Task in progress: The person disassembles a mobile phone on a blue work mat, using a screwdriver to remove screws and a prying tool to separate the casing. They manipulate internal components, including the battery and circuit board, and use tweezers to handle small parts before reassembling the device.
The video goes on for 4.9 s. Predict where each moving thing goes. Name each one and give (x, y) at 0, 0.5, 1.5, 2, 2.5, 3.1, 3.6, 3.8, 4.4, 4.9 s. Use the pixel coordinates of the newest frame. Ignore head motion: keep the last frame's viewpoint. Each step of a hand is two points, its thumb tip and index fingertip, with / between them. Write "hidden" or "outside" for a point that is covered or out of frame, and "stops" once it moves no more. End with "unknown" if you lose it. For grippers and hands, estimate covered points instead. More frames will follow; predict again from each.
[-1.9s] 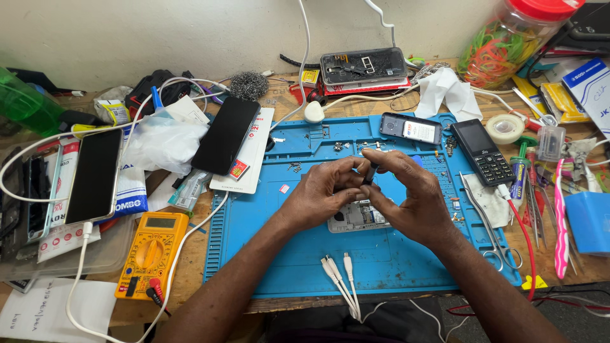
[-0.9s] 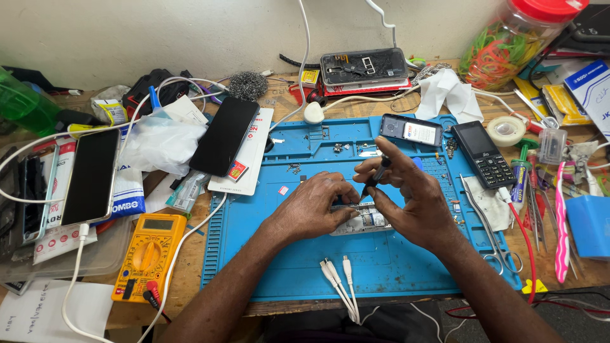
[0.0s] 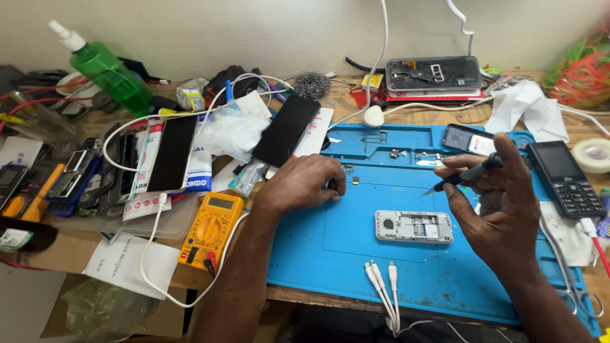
black precision screwdriver: (464, 175) (440, 201) (430, 210) (427, 207) (440, 198) (488, 180) (499, 189) (501, 220) (488, 225) (479, 218)
left hand: (334, 197)/(337, 194) (385, 236)/(392, 203) (395, 247)/(404, 207) (394, 247)/(402, 206) (397, 251)/(406, 212) (338, 199)/(341, 192) (398, 235)/(410, 194) (402, 243)/(417, 207) (402, 245)/(413, 209) (398, 237)/(426, 206)
right hand: (448, 190)/(502, 132) (432, 210)/(449, 163) (416, 226)/(423, 190) (421, 230)/(422, 176) (427, 222)/(456, 154) (466, 193)/(542, 136) (483, 199)/(537, 153) (480, 226)/(525, 188) (466, 234)/(504, 203) (460, 236)/(483, 197)

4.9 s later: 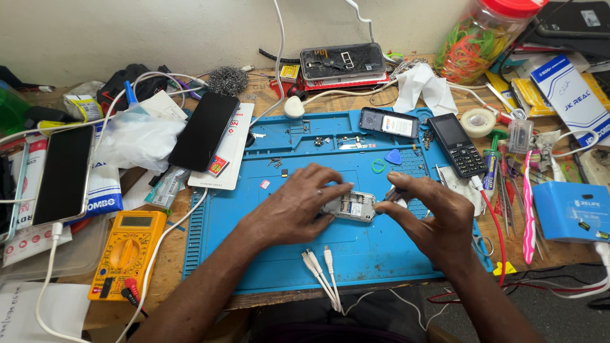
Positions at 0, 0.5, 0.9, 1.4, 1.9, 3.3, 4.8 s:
black precision screwdriver: (391, 195) (390, 196) (393, 193) (396, 190) (388, 190) (408, 196) (397, 182)
opened silver and black keypad phone: (345, 205) (357, 221) (357, 221) (357, 221) (357, 221) (352, 214) (354, 213)
left hand: (329, 225)/(350, 192) (385, 220)/(394, 201) (386, 216)/(397, 177) (386, 213)/(394, 171) (386, 221)/(395, 167) (368, 217)/(376, 196) (355, 234)/(349, 203)
right hand: (379, 215)/(391, 176) (378, 213)/(380, 181) (383, 209)/(392, 169) (388, 204)/(397, 166) (384, 207)/(391, 171) (399, 210)/(430, 157) (388, 192)/(411, 155)

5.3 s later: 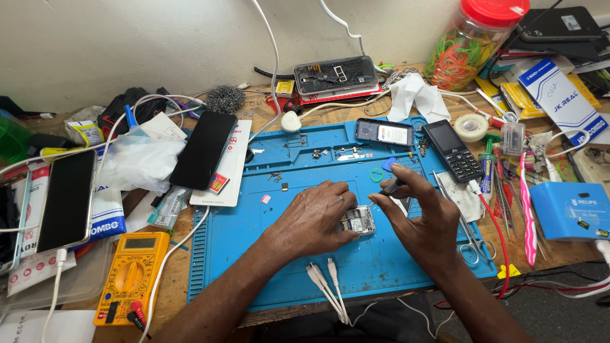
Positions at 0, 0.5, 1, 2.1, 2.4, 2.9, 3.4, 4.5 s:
black precision screwdriver: (390, 189) (383, 188) (378, 189) (377, 186) (378, 185) (381, 184) (382, 187) (386, 186)
left hand: (353, 242)/(346, 213) (353, 244)/(348, 213) (352, 244)/(347, 214) (353, 243)/(350, 211) (358, 237)/(366, 194) (372, 203)/(381, 185) (378, 202)/(376, 174) (367, 246)/(353, 212)
right hand: (374, 200)/(396, 167) (380, 194)/(383, 156) (377, 191)/(377, 155) (375, 194)/(370, 157) (378, 192)/(376, 155) (383, 194)/(380, 157) (378, 199)/(381, 158) (383, 196)/(390, 151)

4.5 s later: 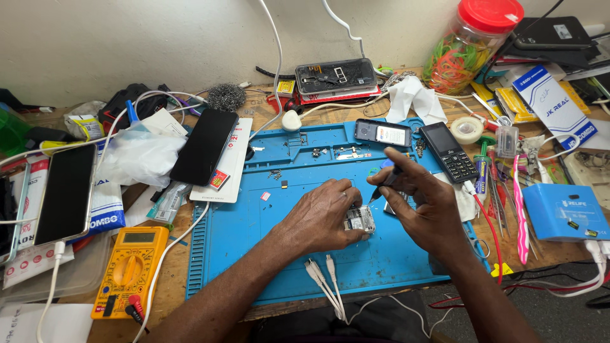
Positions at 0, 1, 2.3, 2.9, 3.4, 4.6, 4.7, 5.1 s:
black precision screwdriver: (385, 184) (384, 188) (408, 183) (411, 185) stops
opened silver and black keypad phone: (355, 221) (355, 223) (355, 220) (365, 202) (358, 228) (360, 185) (345, 176) (341, 177)
left hand: (365, 244)/(351, 211) (365, 242)/(355, 213) (366, 238)/(359, 207) (355, 179)/(370, 174) (329, 170)/(328, 179) (360, 204)/(359, 178) (353, 193)/(341, 143) (347, 175)/(335, 138)
right hand: (381, 195)/(390, 150) (377, 199)/(386, 153) (397, 195)/(415, 145) (359, 228)/(368, 177) (365, 246)/(356, 216) (380, 192)/(387, 163) (371, 228)/(377, 198) (401, 232)/(398, 214)

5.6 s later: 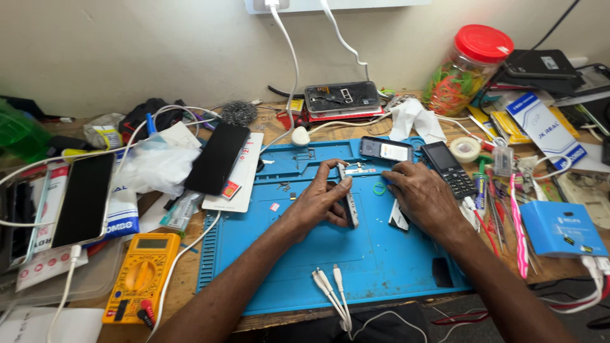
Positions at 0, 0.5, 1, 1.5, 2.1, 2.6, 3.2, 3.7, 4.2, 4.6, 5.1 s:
opened silver and black keypad phone: (347, 196) (352, 199) (352, 201) (355, 204) (356, 204) (356, 205) (360, 204) (368, 204) (379, 205) stops
left hand: (349, 177)/(344, 164) (356, 183)/(349, 163) (361, 190)/(352, 165) (369, 199)/(360, 167) (364, 191)/(361, 167) (357, 189)/(362, 168) (372, 222)/(365, 164) (375, 232)/(369, 160) (378, 238)/(385, 166) (375, 233)/(384, 184) (374, 234)/(386, 190)
right hand: (390, 187)/(387, 175) (366, 224)/(359, 214) (365, 230)/(362, 223) (368, 234)/(366, 228) (367, 227)/(367, 228) (368, 215)/(369, 207) (370, 188)/(371, 170) (386, 200)/(380, 175) (412, 198)/(400, 181) (400, 211)/(393, 187) (402, 214)/(391, 191)

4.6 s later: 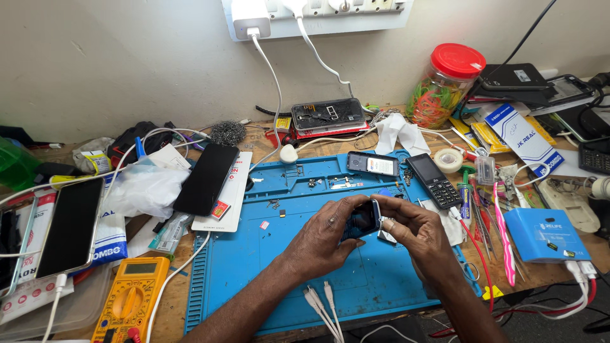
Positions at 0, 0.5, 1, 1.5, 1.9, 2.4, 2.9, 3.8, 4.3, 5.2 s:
opened silver and black keypad phone: (363, 219) (366, 223) (368, 226) (368, 227) (368, 226) (343, 213) (344, 202) (356, 222) (357, 218) (367, 235)
left hand: (363, 247)/(368, 198) (362, 248)/(371, 204) (359, 250)/(372, 209) (357, 248)/(372, 208) (357, 248)/(373, 206) (353, 209)/(332, 178) (342, 202)/(331, 197) (366, 235)/(360, 207) (366, 242)/(366, 203) (362, 248)/(372, 218)
right hand: (386, 224)/(378, 200) (387, 227)/(377, 205) (388, 230)/(379, 210) (387, 230)/(379, 210) (387, 219)/(381, 207) (388, 202)/(387, 185) (363, 214)/(363, 197) (375, 212)/(369, 188) (378, 225)/(374, 193) (390, 235)/(386, 228)

